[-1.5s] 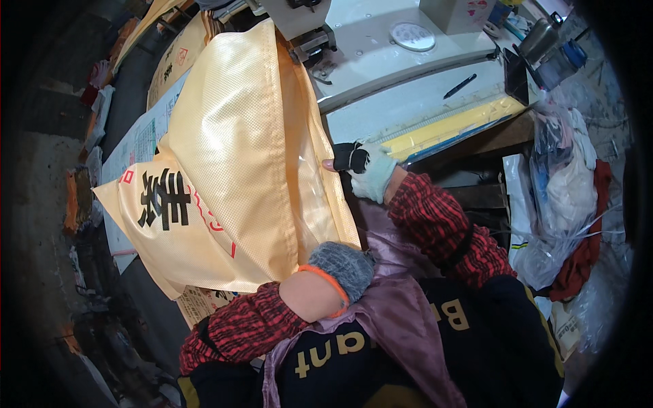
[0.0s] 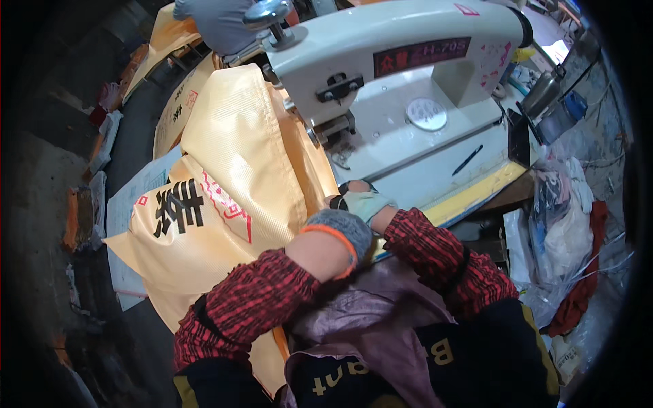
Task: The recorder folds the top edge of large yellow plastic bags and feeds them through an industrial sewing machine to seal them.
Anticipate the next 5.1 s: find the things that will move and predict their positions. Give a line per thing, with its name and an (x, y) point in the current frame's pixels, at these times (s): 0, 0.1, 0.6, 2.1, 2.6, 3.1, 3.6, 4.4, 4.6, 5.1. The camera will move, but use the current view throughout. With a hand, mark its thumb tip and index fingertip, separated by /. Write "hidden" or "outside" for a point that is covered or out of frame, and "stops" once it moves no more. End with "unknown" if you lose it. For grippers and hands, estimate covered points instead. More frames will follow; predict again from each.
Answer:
yellow printed woven bag: (230, 189) (223, 171) (198, 160) (177, 241) (171, 233) (129, 240) (212, 220) (221, 263) (222, 263) (200, 247)
left hand: (351, 248)/(349, 242) (333, 209)/(332, 204) (176, 205)/(177, 194) (99, 273)/(93, 270) (94, 240)/(85, 234) (68, 333)/(63, 330) (197, 324)/(194, 318) (190, 280)/(183, 277) (241, 353)/(247, 344) (170, 330)/(165, 336)
right hand: (332, 207)/(343, 206) (346, 207)/(349, 201) (356, 212)/(355, 213) (116, 143)/(119, 93) unknown

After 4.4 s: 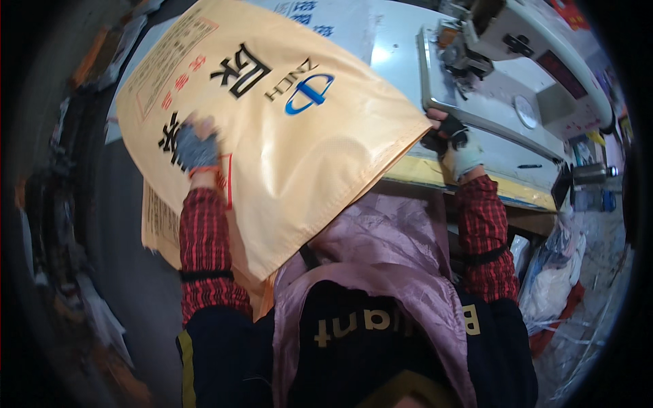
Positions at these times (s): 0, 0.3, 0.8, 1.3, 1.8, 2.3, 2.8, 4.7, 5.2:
yellow printed woven bag: (260, 122) (254, 127) (238, 100) (265, 114) (244, 122) (244, 122) (244, 122) hidden hidden
bunch of yellow printed woven bags: (163, 224) (163, 224) (163, 224) (163, 224) (163, 224) (183, 246) (191, 251) (184, 42) (185, 69)
left hand: (213, 126)/(203, 121) (214, 238)/(223, 231) (150, 180)/(138, 186) (199, 231)/(204, 233) (249, 348)/(244, 353) (265, 329)/(267, 335) (264, 321)/(272, 320) (177, 210)/(173, 209) (211, 206)/(219, 202)
right hand: (443, 117)/(430, 114) (405, 118)/(410, 115) (381, 61)/(394, 62) (391, 61)/(386, 59) (305, 204)/(300, 196) (305, 172)/(309, 164) (285, 182)/(289, 175) (364, 27)/(364, 29) (388, 49)/(389, 49)

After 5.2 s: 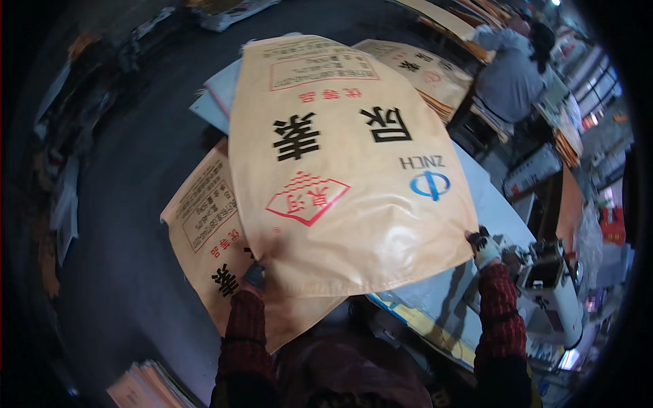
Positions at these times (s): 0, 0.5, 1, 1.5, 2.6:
bunch of yellow printed woven bags: (342, 158) (339, 167) (349, 167) (342, 157) (308, 185)
left hand: (267, 252)/(272, 250) (262, 235)/(256, 233) (276, 238)/(290, 241) (273, 229)/(285, 224) (227, 260)/(232, 251)
right hand: (470, 231)/(469, 226) (480, 224)/(481, 216) (482, 231)/(484, 221) (484, 225)/(482, 222) (463, 260)/(461, 254)

